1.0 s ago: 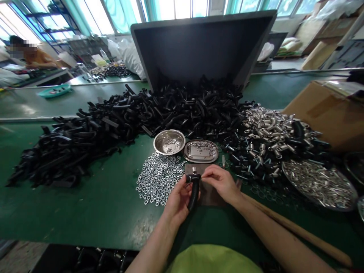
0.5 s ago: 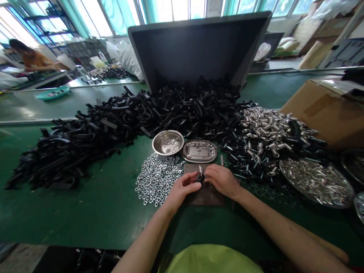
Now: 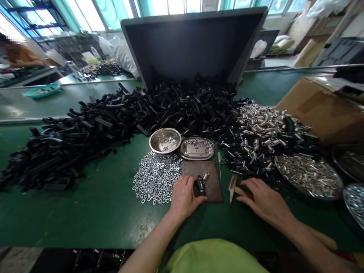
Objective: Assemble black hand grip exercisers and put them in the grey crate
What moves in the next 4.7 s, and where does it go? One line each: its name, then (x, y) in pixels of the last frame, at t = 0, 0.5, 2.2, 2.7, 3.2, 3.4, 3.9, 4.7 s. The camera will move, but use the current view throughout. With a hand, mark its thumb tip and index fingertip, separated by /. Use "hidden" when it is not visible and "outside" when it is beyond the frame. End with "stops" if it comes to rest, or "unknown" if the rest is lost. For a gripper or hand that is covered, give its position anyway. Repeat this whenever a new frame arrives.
wooden-handled hammer: (245, 194) (225, 186) hidden hidden hidden hidden (264, 215) (264, 215)
black grip handle with spring: (200, 187) (199, 185) hidden hidden (216, 187) (218, 190) (215, 192) (217, 201)
black hooked grip handle: hidden hidden hidden (95, 168) (122, 169) (122, 169) (125, 174) (196, 190)
left hand: (204, 198)/(197, 180) (204, 198)/(197, 181) (54, 156)/(38, 162) (84, 153)/(81, 160) unknown
right hand: (238, 195)/(241, 188) (230, 189)/(220, 182) unknown

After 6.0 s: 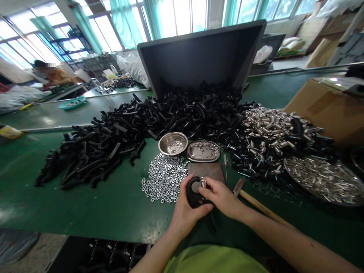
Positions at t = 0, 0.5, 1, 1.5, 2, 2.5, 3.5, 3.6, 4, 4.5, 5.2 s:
wooden-handled hammer: (256, 203) (256, 203) (256, 203) (256, 203) (256, 203) (256, 203) (256, 203) (256, 203) (249, 195) (242, 187) (228, 187)
black hooked grip handle: (192, 193) (197, 192) (196, 190) (199, 189) (193, 192) (193, 192) (193, 192) (193, 192) (195, 189) (198, 178) (194, 184)
left hand: (210, 205)/(192, 176) (212, 206)/(199, 176) (211, 201)/(197, 174) (211, 203)/(202, 174) (169, 144)/(171, 144) (173, 142)/(175, 143) (176, 143)/(177, 143) (182, 151)/(182, 154) (200, 182)/(201, 184) (201, 185)/(202, 187) (196, 191)/(194, 189)
right hand: (198, 187)/(200, 191) (204, 187)/(205, 188) (201, 185)/(205, 185) (203, 185)/(205, 185) (183, 145)/(182, 147) (175, 143)/(174, 140) (203, 166)/(204, 170) (203, 167)/(204, 170) (208, 174)/(206, 173) (248, 195)/(242, 188) (234, 196)/(225, 184)

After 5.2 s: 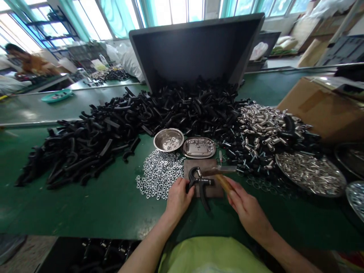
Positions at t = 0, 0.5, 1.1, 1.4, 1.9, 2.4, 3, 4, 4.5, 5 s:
wooden-handled hammer: (225, 184) (242, 195) (240, 187) (240, 187) (240, 187) (240, 187) (248, 195) (224, 171) (230, 187) (254, 193)
black grip handle with spring: (203, 192) (201, 182) (193, 185) (194, 187) (194, 187) (193, 187) (196, 186) (195, 189) (194, 190) (195, 183)
black hooked grip handle: (191, 180) (194, 179) (209, 191) stops
left hand: (192, 187)/(191, 186) (195, 186)/(195, 178) (194, 170)/(196, 162) (192, 144)/(194, 144) (196, 146)/(196, 147) (199, 179)/(197, 180) (204, 178)/(202, 177) (205, 180)/(201, 178) (204, 181)/(203, 178) (198, 188)/(195, 184)
right hand: (230, 191)/(221, 179) (246, 202)/(242, 190) (203, 143)/(201, 146) (204, 144)/(202, 147) (208, 160)/(207, 161) (207, 167)/(206, 169) (254, 203)/(256, 199) (230, 177)/(223, 169) (238, 191)/(228, 181) (247, 199)/(236, 180)

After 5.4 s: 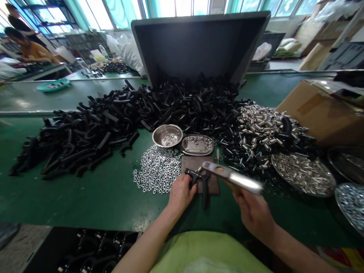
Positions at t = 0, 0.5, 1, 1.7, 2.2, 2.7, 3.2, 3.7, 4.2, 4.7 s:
wooden-handled hammer: (236, 184) (248, 195) (261, 202) stops
black grip handle with spring: (192, 179) (145, 176) (102, 190) stops
black hooked grip handle: (205, 188) (158, 178) (117, 185) stops
black grip handle: hidden hidden hidden (182, 120) (156, 146) (166, 158) (168, 156) (177, 183) (193, 184) (198, 183)
silver metal spring: hidden hidden hidden hidden (240, 141) (209, 170) (206, 178) (201, 179) (206, 173) (203, 170)
left hand: (193, 185)/(192, 184) (151, 177)/(148, 179) (166, 139)/(168, 137) (182, 121)/(186, 119) (166, 146)/(164, 145) (162, 161)/(165, 160) (167, 160)/(170, 158) (195, 183)/(196, 181) (207, 186)/(201, 187) (209, 185)/(204, 183)
right hand: (233, 192)/(223, 176) (258, 207)/(254, 193) (238, 176)/(231, 173) (249, 130)/(250, 132) (241, 137)/(238, 136) (208, 168)/(206, 167) (206, 175)/(205, 174) (199, 178)/(198, 176) (204, 174)/(202, 170) (199, 172)/(198, 170)

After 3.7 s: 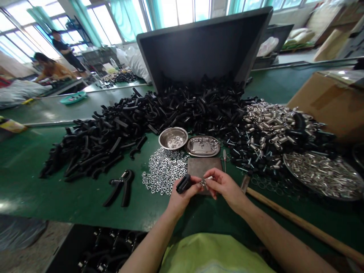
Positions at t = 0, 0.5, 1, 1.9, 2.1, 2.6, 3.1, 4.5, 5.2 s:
black grip handle: (183, 184) (200, 185) (204, 184) (190, 181) (189, 182) (188, 182) (199, 186) (195, 186) (197, 187)
silver metal spring: (206, 180) (211, 174) (209, 171) (193, 167) (193, 168) (191, 167) hidden (190, 168) (191, 169)
left hand: (201, 184)/(201, 182) (213, 187)/(207, 188) (215, 186)/(210, 184) (193, 171)/(197, 180) (192, 172)/(196, 180) (191, 171)/(195, 179) (196, 167)/(206, 182) (192, 169)/(195, 175) (194, 169)/(196, 176)
right hand: (204, 179)/(204, 178) (209, 175)/(207, 171) (204, 173)/(203, 171) (205, 144)/(201, 144) (202, 143)/(200, 143) (202, 143)/(201, 145) (201, 172)/(200, 174) (229, 152)/(222, 151) (223, 152)/(218, 148)

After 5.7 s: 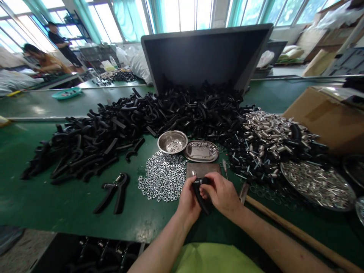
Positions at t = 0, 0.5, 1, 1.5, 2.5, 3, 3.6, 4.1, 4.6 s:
black grip handle: (200, 195) (195, 189) (196, 188) (193, 187) (194, 186) (195, 178) (198, 185) stops
silver metal spring: (193, 174) (189, 171) (189, 172) (186, 170) (188, 171) (195, 163) (203, 174) stops
black adjustment knob screw: (206, 181) (201, 181) (205, 183) (201, 181) (201, 182) (203, 180) (201, 190) stops
left hand: (196, 177)/(199, 183) (194, 175)/(196, 178) (196, 176)/(197, 174) (191, 175)/(193, 174) (193, 177)/(194, 176) (204, 181)/(189, 172) (203, 194)/(196, 176) (202, 193)/(196, 178) (201, 192)/(196, 180)
right hand: (205, 182)/(204, 179) (203, 177)/(203, 185) (205, 170)/(199, 179) (200, 181)/(200, 179) (203, 180)/(203, 190) (204, 172)/(201, 191) (173, 142)/(172, 144) (194, 160)/(193, 162) (198, 179)/(195, 181)

